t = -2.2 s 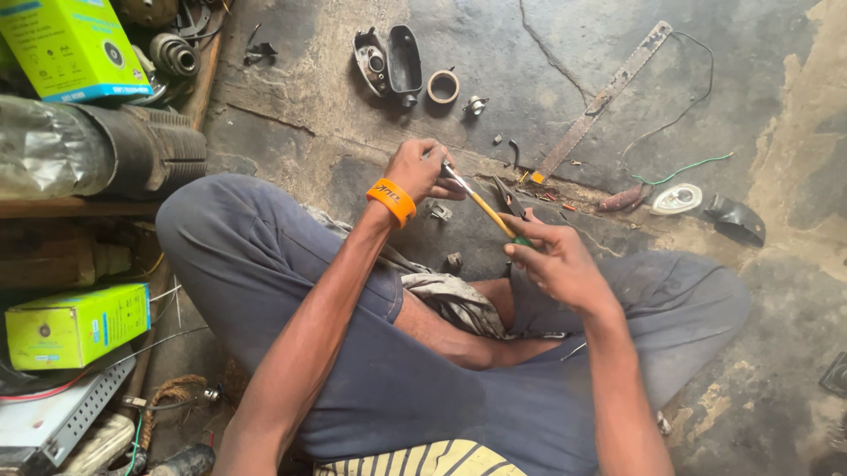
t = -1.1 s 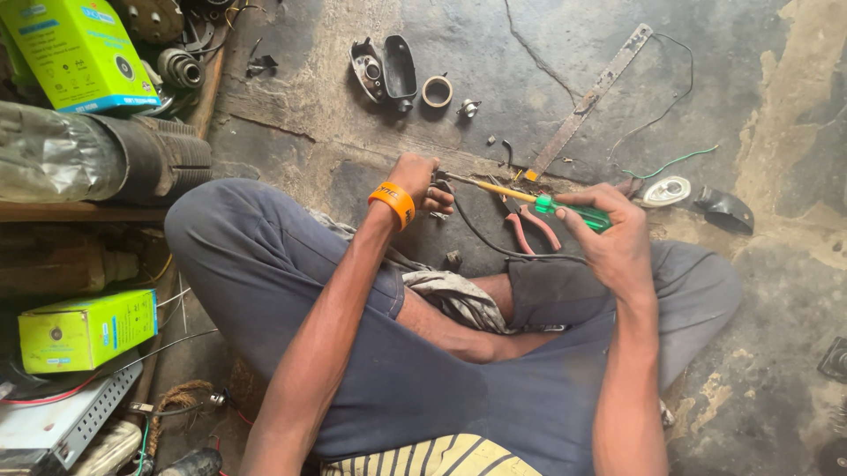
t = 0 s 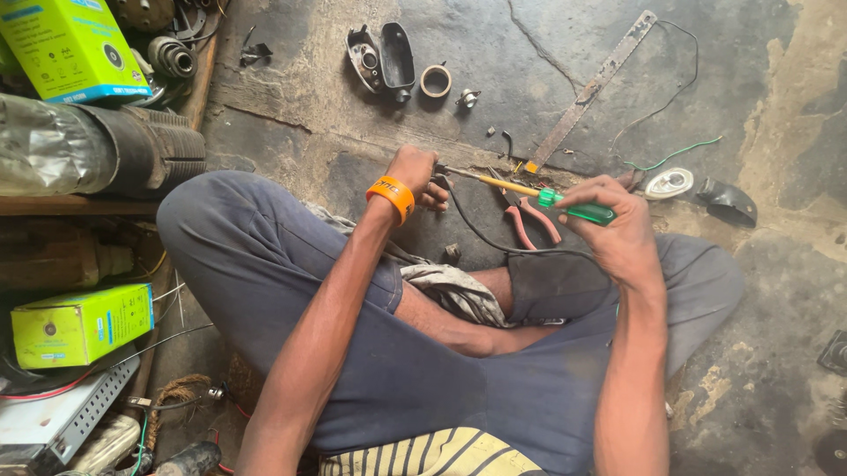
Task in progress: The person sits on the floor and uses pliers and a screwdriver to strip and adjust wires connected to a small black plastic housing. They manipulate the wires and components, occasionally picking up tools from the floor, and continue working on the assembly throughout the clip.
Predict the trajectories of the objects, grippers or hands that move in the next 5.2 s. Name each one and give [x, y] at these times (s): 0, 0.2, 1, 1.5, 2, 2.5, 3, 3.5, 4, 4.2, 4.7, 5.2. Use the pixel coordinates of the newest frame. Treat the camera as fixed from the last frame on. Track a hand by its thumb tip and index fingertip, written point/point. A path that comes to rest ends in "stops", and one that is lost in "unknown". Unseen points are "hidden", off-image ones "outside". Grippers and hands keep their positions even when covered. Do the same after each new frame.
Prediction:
green-handled screwdriver: [529, 193] [526, 196] [522, 199] [518, 194] [521, 177] [519, 148] [537, 150] [533, 178] [520, 193] stops
small black housing with cable: [439, 176] [439, 175] [437, 172] [433, 168] [435, 158] [430, 161] [442, 158] [436, 171] stops
left hand: [434, 153]/[437, 167] [434, 150]/[438, 167] [431, 149]/[430, 163] [429, 145]/[427, 158] [430, 132]/[439, 149] [452, 115]/[449, 114] [463, 149]/[465, 139] [442, 138]/[453, 156] [435, 147]/[443, 160] stops
right hand: [560, 221]/[558, 198] [574, 204]/[560, 192] [569, 198]/[549, 201] [567, 197]/[548, 193] [555, 195]/[552, 174] [570, 149]/[573, 130] [598, 143]/[596, 131] [586, 172]/[591, 174] [583, 191]/[555, 189] [563, 203]/[550, 191] [564, 197]/[552, 196] [563, 201]/[551, 204]

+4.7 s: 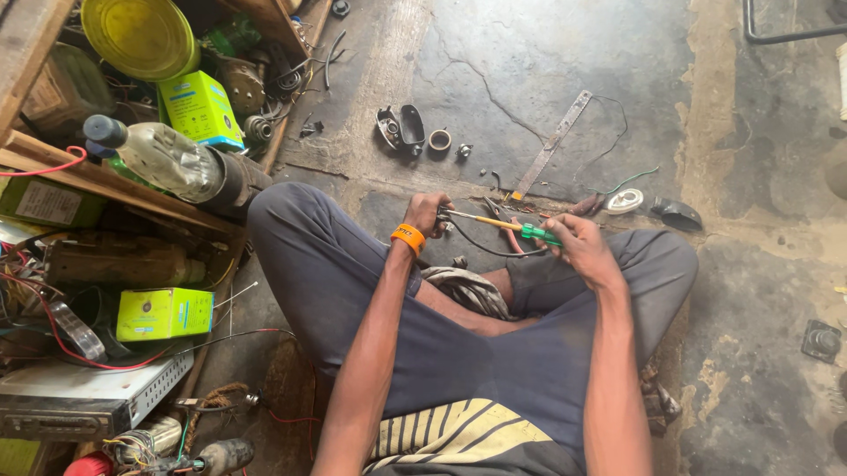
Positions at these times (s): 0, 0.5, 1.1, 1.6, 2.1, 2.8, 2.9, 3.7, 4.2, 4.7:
green-handled screwdriver: [513, 227] [514, 227] [518, 225] [517, 225] [514, 228] [520, 222] [518, 223] [503, 250] [509, 233] [515, 236]
small black housing with cable: [442, 217] [443, 217] [445, 217] [446, 218] [447, 218] [448, 218] [445, 219] [458, 193] [455, 192] [447, 198]
left hand: [444, 194]/[450, 207] [443, 197]/[449, 209] [444, 196]/[452, 210] [446, 194]/[452, 210] [446, 196]/[453, 211] [446, 196]/[453, 210] [446, 195]/[452, 209] [460, 175]/[467, 188] [453, 174]/[460, 183] [456, 205]/[445, 193]
right hand: [548, 223]/[540, 227] [547, 224]/[539, 230] [552, 230]/[549, 222] [555, 229]/[548, 225] [555, 222]/[543, 225] [561, 225]/[559, 217] [563, 216]/[556, 218] [497, 250]/[503, 251] [504, 225]/[496, 237] [511, 228]/[502, 238]

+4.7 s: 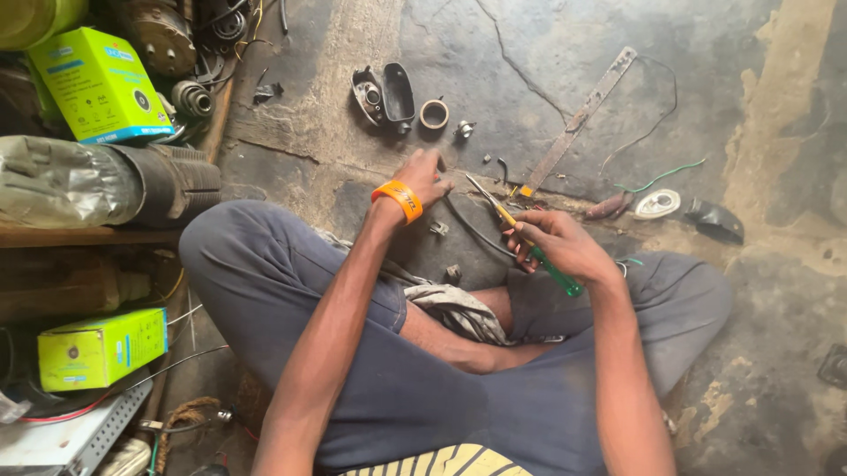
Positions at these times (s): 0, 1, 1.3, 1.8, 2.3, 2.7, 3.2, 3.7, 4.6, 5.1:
green-handled screwdriver: [520, 233] [519, 225] [505, 231] [494, 232] [494, 227] [491, 228] [490, 227] [482, 217] [539, 164] [566, 148]
small black housing with cable: [441, 172] [437, 173] [445, 177] [442, 175] [445, 176] [452, 157] [442, 162] [442, 167] [460, 171] [467, 177]
left hand: [452, 182]/[439, 165] [433, 145]/[444, 162] [439, 148]/[455, 165] [438, 146]/[444, 160] [443, 151]/[449, 157] [444, 138]/[459, 153] [437, 142]/[447, 147] [445, 138]/[455, 148] [461, 142]/[467, 178] [468, 143]/[472, 183]
right hand: [516, 224]/[504, 233] [512, 229]/[499, 224] [507, 237]/[494, 220] [507, 247]/[492, 230] [509, 243]/[491, 228] [507, 239]/[493, 246] [502, 225]/[474, 226] [490, 239]/[496, 217] [564, 151]/[583, 142] [604, 132]/[636, 99]

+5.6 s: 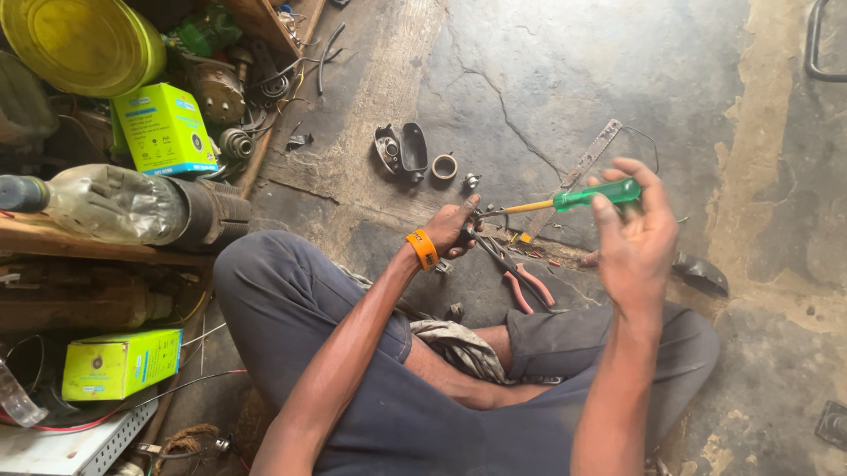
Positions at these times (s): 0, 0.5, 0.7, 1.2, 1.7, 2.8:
green-handled screwdriver: [556, 202] [555, 203] [554, 204] [556, 207] [555, 212] [554, 232]
right hand: [596, 199]/[619, 164] [591, 200]/[611, 171] [595, 205]/[619, 169] [608, 208]/[618, 180] [608, 218]/[618, 186] [593, 240]/[583, 229]

